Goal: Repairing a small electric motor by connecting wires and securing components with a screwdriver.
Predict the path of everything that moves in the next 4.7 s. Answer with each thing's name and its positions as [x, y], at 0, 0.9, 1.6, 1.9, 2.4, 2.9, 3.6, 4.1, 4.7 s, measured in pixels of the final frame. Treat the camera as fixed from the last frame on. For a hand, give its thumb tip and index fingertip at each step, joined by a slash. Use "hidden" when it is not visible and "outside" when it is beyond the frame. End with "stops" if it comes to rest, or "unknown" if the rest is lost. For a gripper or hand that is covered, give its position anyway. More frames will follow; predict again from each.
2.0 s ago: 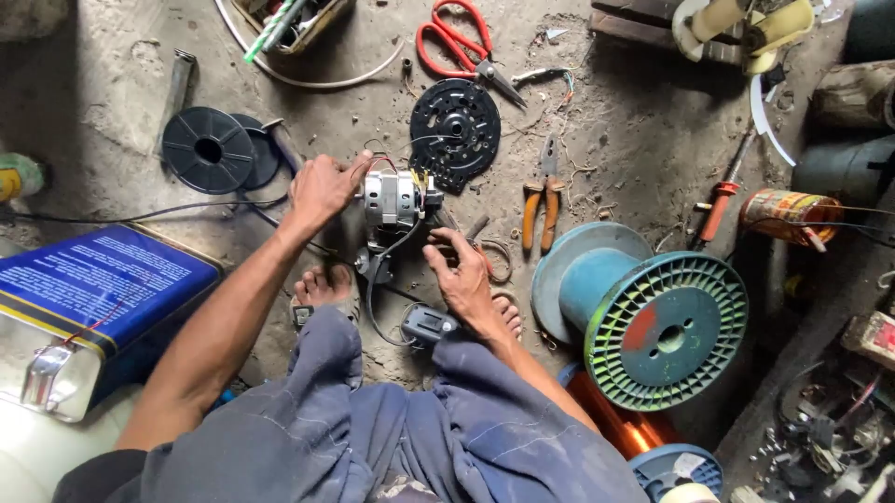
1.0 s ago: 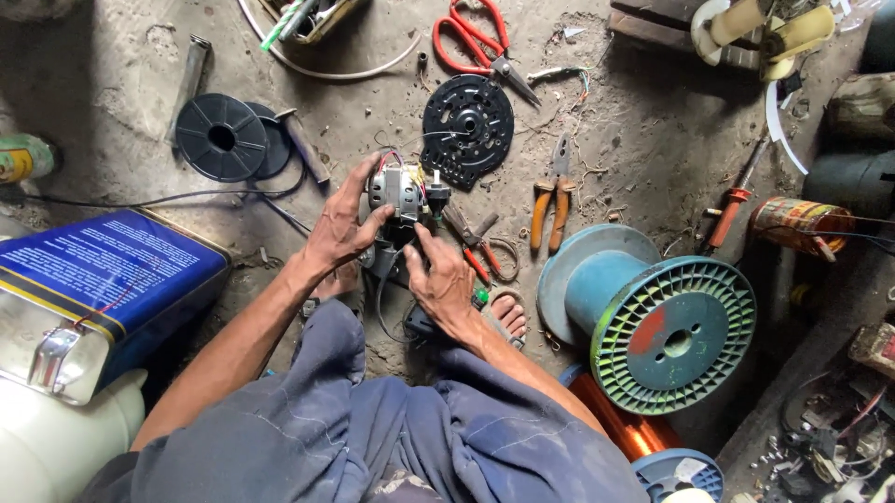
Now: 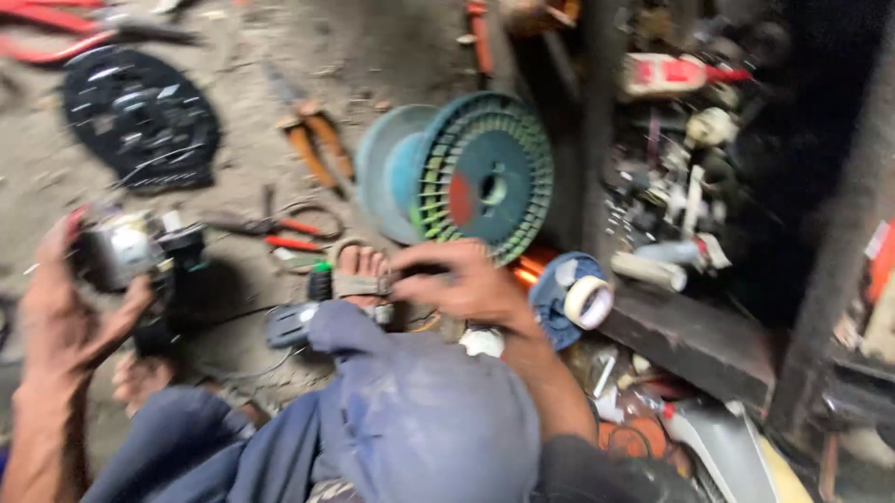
small silver electric motor: [123, 251] [123, 253] [123, 253] [123, 253] [124, 253] [113, 236] [113, 236] [105, 231] [105, 234]
green-handled screwdriver: [320, 278] [320, 278] [320, 278] [320, 278] [320, 278] [320, 278] [339, 288] [251, 242] [254, 252]
left hand: [136, 284]/[75, 215] [84, 289]/[87, 297] [83, 289]/[90, 283] [98, 284]/[58, 249] [138, 290]/[114, 257] [259, 279]/[263, 267] [63, 268]/[54, 255] [85, 271]/[77, 261] [94, 265]/[91, 259]
right hand: [405, 296]/[392, 273] [653, 248]/[648, 235] [637, 250]/[641, 246] [626, 245]/[643, 247] [637, 254]/[647, 248] [290, 265]/[302, 242] [359, 298]/[348, 270] [255, 254]/[243, 231] [258, 264]/[251, 241]

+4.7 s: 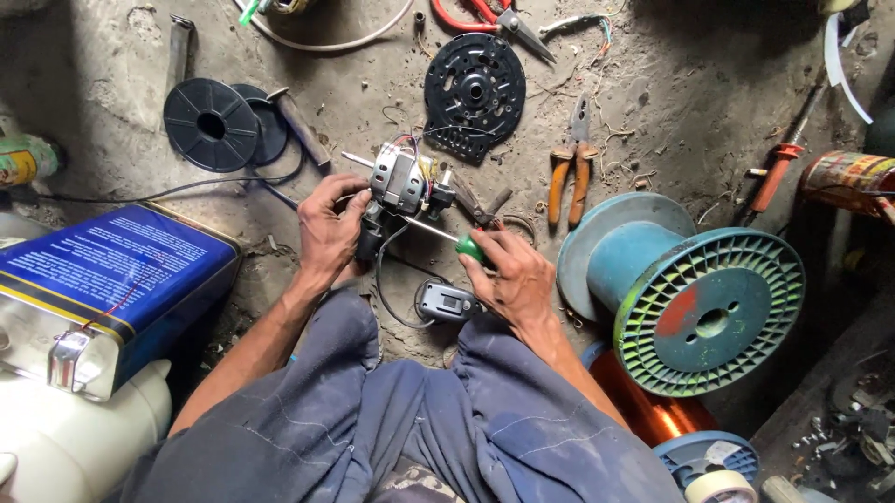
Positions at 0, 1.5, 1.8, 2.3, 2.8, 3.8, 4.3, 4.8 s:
green-handled screwdriver: [468, 245] [460, 226] stops
right hand: [466, 256]/[472, 235] [458, 235]/[463, 215] [457, 240]/[461, 220] [456, 241]/[461, 221] [456, 240]/[462, 222] [462, 239]/[466, 219] [458, 241]/[464, 220] [451, 240]/[468, 225]

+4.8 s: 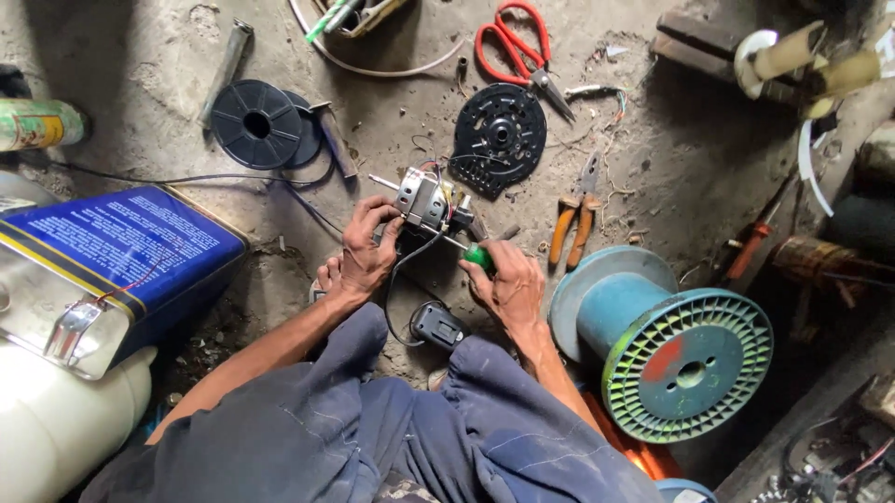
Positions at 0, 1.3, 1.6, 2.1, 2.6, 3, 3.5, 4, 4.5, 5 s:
right hand: [462, 262]/[479, 249] [474, 262]/[493, 254] [467, 269]/[493, 235] [475, 259]/[497, 244] [466, 269]/[490, 233] [466, 268]/[496, 231] [471, 264]/[498, 245] [469, 261]/[492, 247] stops

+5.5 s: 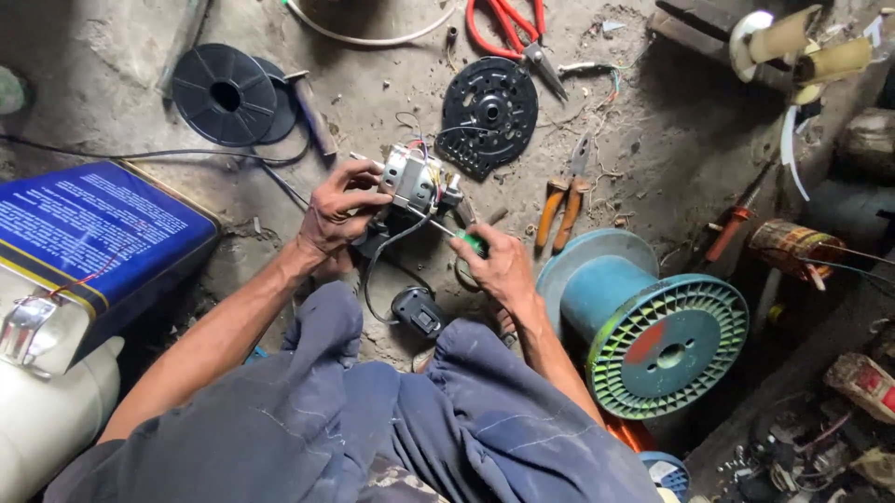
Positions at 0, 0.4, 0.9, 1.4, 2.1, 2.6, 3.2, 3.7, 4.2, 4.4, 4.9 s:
small silver electric motor: [413, 180] [412, 183] [411, 183] [393, 173] [386, 171] [380, 165] [384, 163] [380, 170] [380, 169] [382, 163] [416, 183]
green-handled screwdriver: [467, 242] [468, 240] [467, 239] [423, 238] [412, 228] [397, 220] [398, 224] [401, 228] [406, 232] [414, 229] [453, 253]
left hand: [389, 196]/[393, 197] [387, 198]/[393, 199] [380, 185]/[378, 165] [374, 104]/[388, 128] [371, 96]/[386, 119] [373, 102]/[380, 128] [381, 98]/[379, 130] [357, 98]/[380, 125] [361, 95]/[382, 126] [362, 92]/[385, 118] [415, 142]/[416, 145]
right hand: [455, 244]/[469, 236] [451, 250]/[474, 225] [455, 251]/[472, 228] [439, 252]/[435, 234] [418, 245]/[423, 212] [410, 240]/[402, 214] [412, 245]/[401, 220] [417, 248]/[394, 229] [415, 268]/[407, 214] [425, 252]/[400, 223] [450, 270]/[457, 237]

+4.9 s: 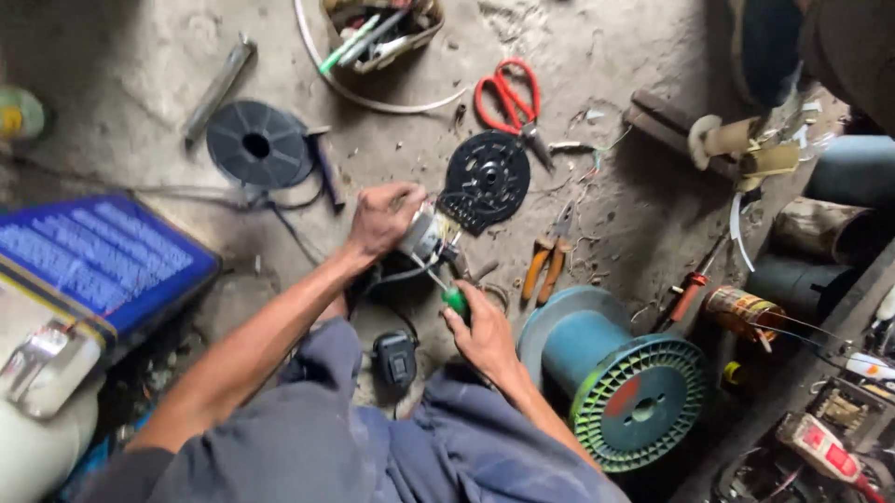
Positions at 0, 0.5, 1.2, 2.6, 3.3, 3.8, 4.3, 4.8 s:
small silver electric motor: [424, 232] [412, 238] [412, 236] [475, 271] [475, 271] [462, 217] [500, 224] [498, 220]
green-handled screwdriver: [453, 298] [493, 294] [460, 269] [524, 265] stops
dark gray switch box with cord: [394, 359] [394, 359] [394, 359] [394, 359] [454, 348] [502, 339] [522, 297] [546, 308]
left hand: [423, 195]/[423, 198] [358, 216]/[354, 217] [364, 203]/[352, 236] unknown
right hand: [448, 313]/[455, 283] [465, 299]/[470, 280] [438, 268]/[452, 253] [519, 454]/[501, 437] [379, 360]/[385, 332] [511, 314]/[519, 305] [496, 262]/[512, 239] [478, 283]/[508, 238]

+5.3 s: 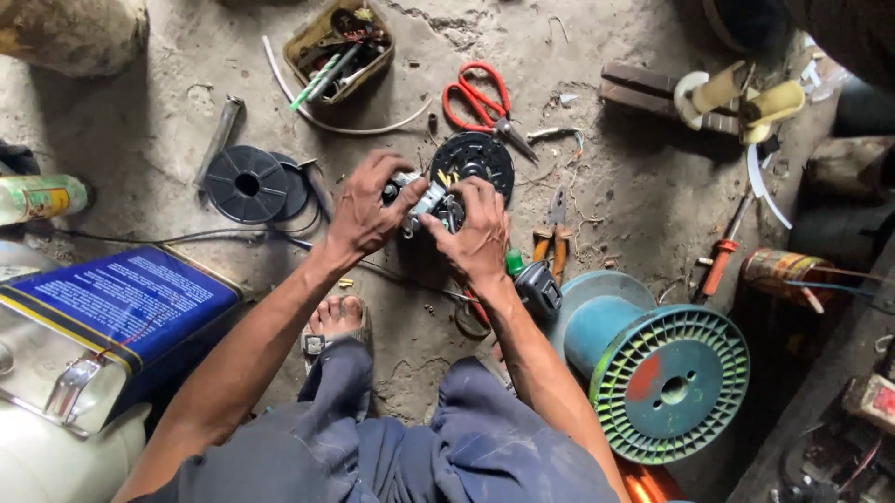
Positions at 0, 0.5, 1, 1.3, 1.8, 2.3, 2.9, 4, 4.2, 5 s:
small silver electric motor: [422, 203] [418, 184] [415, 172] [401, 163] [387, 169] [400, 169] [389, 174] [401, 185] [390, 189] [380, 192]
green-handled screwdriver: [513, 260] [513, 260] [513, 260] [513, 260] [513, 260] [513, 260] hidden [514, 251] [522, 245] [455, 224]
left hand: [428, 178]/[409, 172] [413, 170]/[406, 183] [409, 188]/[411, 174] [413, 194]/[411, 177] [415, 202]/[406, 199] [409, 195]/[413, 183] [416, 192]/[410, 189] [416, 194]/[410, 193] [411, 193]/[405, 194] [405, 191]/[396, 199]
right hand: [423, 213]/[446, 198] [421, 208]/[435, 198] [416, 208]/[432, 200] [446, 180]/[446, 179] [382, 149]/[381, 149] [441, 160]/[443, 156] [434, 216]/[431, 205] [506, 266]/[531, 249] [503, 251]/[523, 242] [459, 248]/[463, 224]

